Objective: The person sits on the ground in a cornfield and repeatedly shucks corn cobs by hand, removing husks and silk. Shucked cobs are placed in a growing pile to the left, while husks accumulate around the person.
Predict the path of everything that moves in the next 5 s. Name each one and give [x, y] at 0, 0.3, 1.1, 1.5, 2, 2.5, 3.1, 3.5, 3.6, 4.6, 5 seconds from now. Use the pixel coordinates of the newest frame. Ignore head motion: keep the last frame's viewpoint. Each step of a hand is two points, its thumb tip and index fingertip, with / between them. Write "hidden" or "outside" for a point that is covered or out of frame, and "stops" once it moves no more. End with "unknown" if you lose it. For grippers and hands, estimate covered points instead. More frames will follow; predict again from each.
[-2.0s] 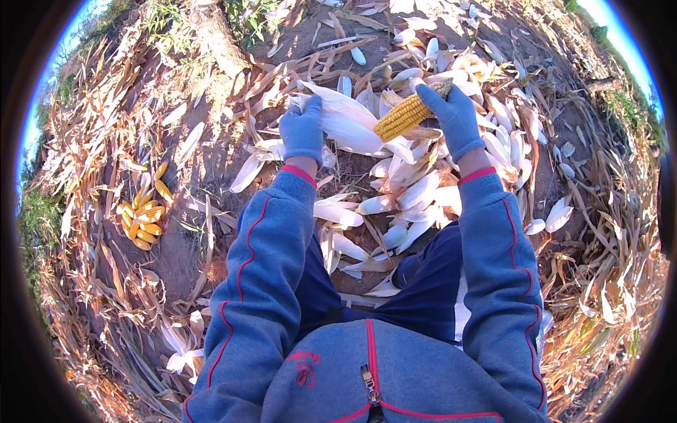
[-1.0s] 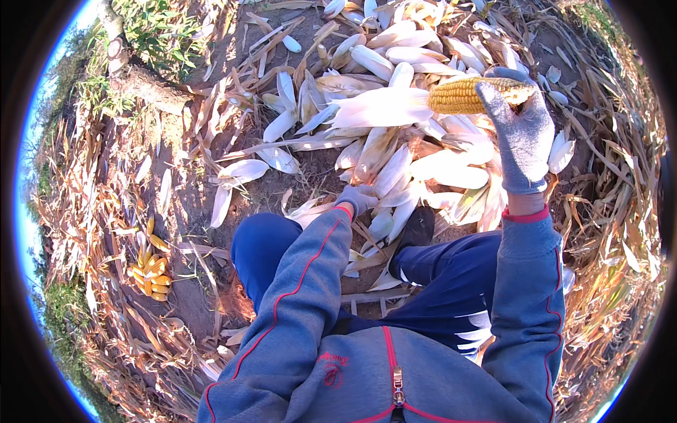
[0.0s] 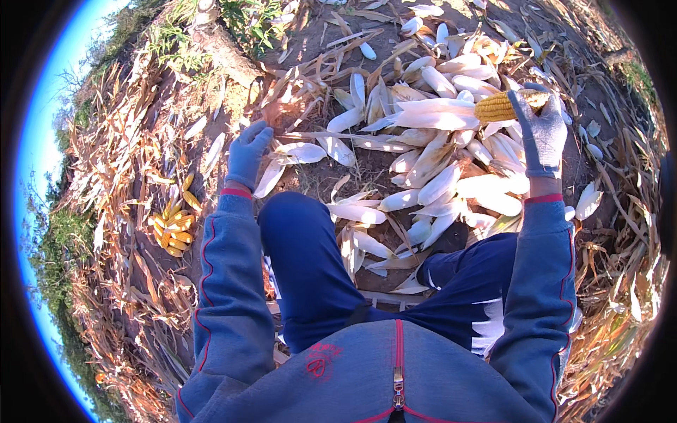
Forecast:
yellow corn cob: [508, 105] [496, 108] [454, 98] [376, 148] [401, 183] [407, 174] [406, 172] [404, 168] [406, 170] [411, 161] [364, 128]
pale corn husk bunch: [436, 114] [423, 129] [361, 114] [321, 71] [395, 83] [399, 91] [435, 56] [380, 67] [408, 47] [438, 56] [579, 157]
reddish-brown corn silk tuft: [277, 114] [251, 248] hidden hidden hidden hidden hidden hidden hidden hidden hidden
left hand: [268, 131]/[267, 125] [260, 266]/[252, 262] [336, 124]/[360, 135] [361, 109]/[372, 108] [431, 182]/[421, 159] [417, 183]/[413, 151] [427, 192]/[426, 168] [432, 179]/[421, 159] [434, 182]/[428, 165] [437, 168]/[442, 145] [391, 140]/[374, 114]
right hand: [513, 93]/[527, 87] [499, 98]/[512, 89] [466, 97]/[473, 77] [396, 166]/[396, 151] [400, 112]/[415, 108] [406, 127]/[404, 131] [440, 87]/[421, 102] [410, 92]/[413, 83] [429, 75]/[420, 78] [446, 91]/[426, 97] [572, 191]/[593, 180]

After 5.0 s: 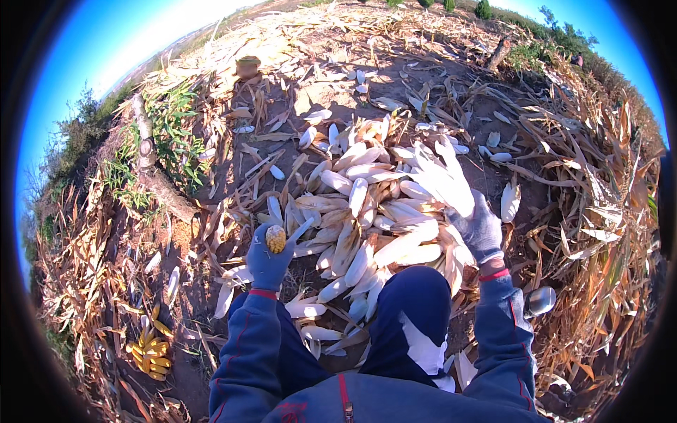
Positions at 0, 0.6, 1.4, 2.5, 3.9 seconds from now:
yellow corn cob: [275, 240] [229, 251] [160, 389] stops
yellow corn cob: [405, 244] [405, 244] [412, 228] [304, 221] [295, 201]
left hand: [291, 243]/[273, 228] [241, 260]/[225, 240] [227, 253]/[225, 245] [295, 232]/[310, 234] [313, 231]/[291, 212]
right hand: [450, 211]/[469, 189] [543, 297]/[543, 295] [391, 248]/[389, 239] [318, 206]/[299, 201] [316, 171]/[317, 180]

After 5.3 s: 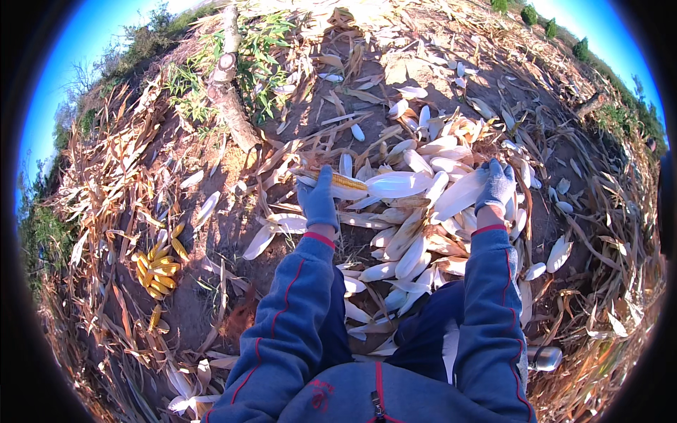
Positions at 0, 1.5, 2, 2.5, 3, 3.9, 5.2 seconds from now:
yellow corn cob: [336, 183] [354, 203] [368, 197] [434, 169] [416, 169] [385, 215] [384, 210]
pale corn husk bunch: [423, 190] [399, 254] [386, 237] [366, 194] [351, 163] [426, 150] [412, 154]
left hand: [326, 167]/[316, 165] [324, 168]/[337, 171] [346, 178]/[352, 188] [312, 173]/[321, 176] [364, 175]/[378, 192] [401, 218]/[391, 191] [377, 221]/[374, 206]
right hand: [493, 159]/[492, 162] [354, 239]/[354, 211] [370, 190]/[372, 177] [462, 151]/[453, 152] [429, 163]/[431, 157] [397, 175]/[403, 175] [399, 188]/[400, 182]

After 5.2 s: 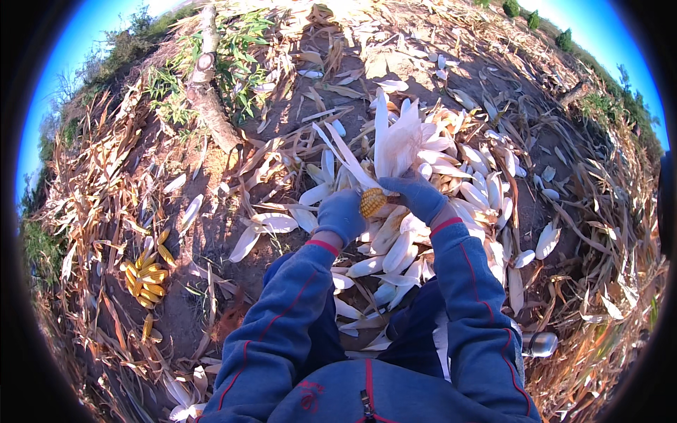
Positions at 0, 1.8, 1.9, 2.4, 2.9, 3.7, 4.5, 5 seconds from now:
yellow corn cob: [368, 204] [375, 201] [371, 202] [355, 210] [155, 223] hidden hidden hidden
pale corn husk bunch: [394, 146] [527, 228] [513, 292] outside hidden hidden hidden hidden
large yellow corn ear with pale husk: hidden hidden hidden hidden [482, 275] [440, 216] [373, 191] [374, 179]
left hand: [361, 216]/[357, 201] [374, 214]/[376, 194] [371, 215]/[373, 193] [355, 230]/[350, 199] [167, 230]/[148, 213] [386, 235]/[398, 191] [375, 222]/[356, 205] [378, 210]/[355, 194]
right hand: [382, 182]/[383, 175] [486, 248]/[491, 242] [496, 321]/[513, 313] [484, 359]/[489, 364] [467, 300]/[483, 293] [451, 224]/[442, 221] [394, 171]/[391, 167] [396, 158]/[389, 160]

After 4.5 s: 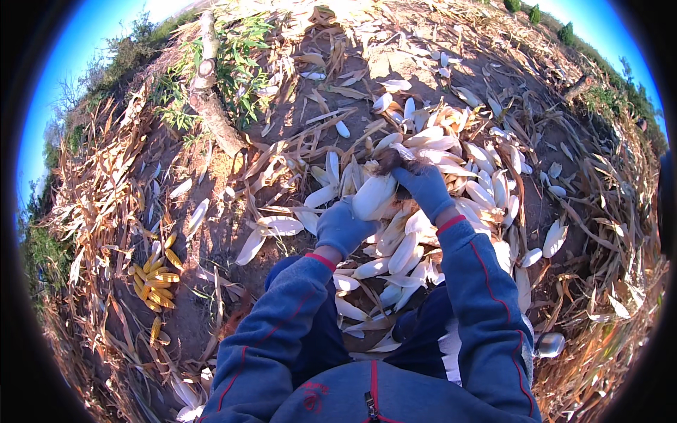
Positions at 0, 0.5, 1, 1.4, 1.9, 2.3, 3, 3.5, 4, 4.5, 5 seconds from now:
large yellow corn ear with pale husk: [376, 192] [376, 181] [381, 181] [382, 198] [377, 193] [377, 212] [377, 214] [351, 195] [330, 185] [348, 187] [352, 184]
reddish-brown corn silk tuft: [391, 159] [390, 153] [396, 152] [363, 164] [349, 161] [350, 166] [351, 165] [321, 162] [275, 171] [310, 163] [319, 163]
left hand: [378, 224]/[359, 207] [381, 212]/[358, 195] [388, 208]/[367, 191] [371, 180]/[358, 168] [353, 174]/[354, 168] [352, 183]/[356, 183] [353, 177]/[352, 179] [339, 172]/[330, 171] [293, 164]/[291, 170] [334, 163]/[324, 165] [325, 164]/[327, 164]
right hand: [396, 172]/[393, 168] [397, 159]/[391, 161] [401, 163]/[397, 166] [382, 169]/[380, 173] [382, 165]/[376, 163] [358, 181]/[364, 173] [367, 185]/[370, 173] [397, 176]/[405, 165] [445, 183]/[453, 177] [364, 208]/[369, 177] [361, 221]/[370, 189]

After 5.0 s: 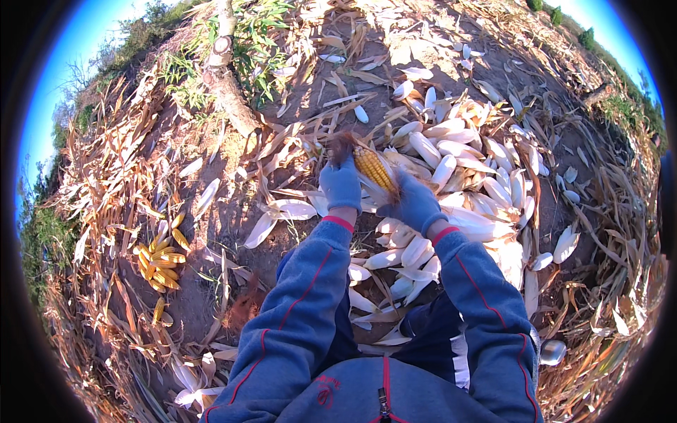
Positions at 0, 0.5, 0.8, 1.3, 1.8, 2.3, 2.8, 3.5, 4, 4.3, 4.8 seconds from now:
large yellow corn ear with pale husk: [374, 172] [385, 185] [393, 193] [389, 191] [377, 198] [417, 200] [439, 156] [379, 133] [396, 137] [431, 152] [472, 155]
reddish-brown corn silk tuft: [341, 148] [369, 159] [383, 156] [366, 155] [348, 156] [294, 154] [335, 176] [358, 193] [377, 208] [390, 206] [306, 187]
left hand: [348, 149]/[349, 149] [367, 157]/[368, 157] [390, 160]/[389, 154] [373, 155]/[369, 149] [342, 147]/[346, 146] [286, 146]/[288, 146] [330, 155]/[333, 155] [405, 167]/[397, 150] [398, 177]/[385, 151] [397, 190]/[393, 170] [304, 166]/[303, 161]
right hand: [381, 212]/[392, 178] [374, 187]/[387, 165] [382, 192]/[394, 170] [380, 182]/[392, 160] [380, 216]/[388, 191] [440, 215]/[440, 185] [453, 164]/[450, 172] [413, 160]/[402, 155] [424, 148]/[418, 143] [442, 142]/[437, 136] [486, 140]/[488, 132]

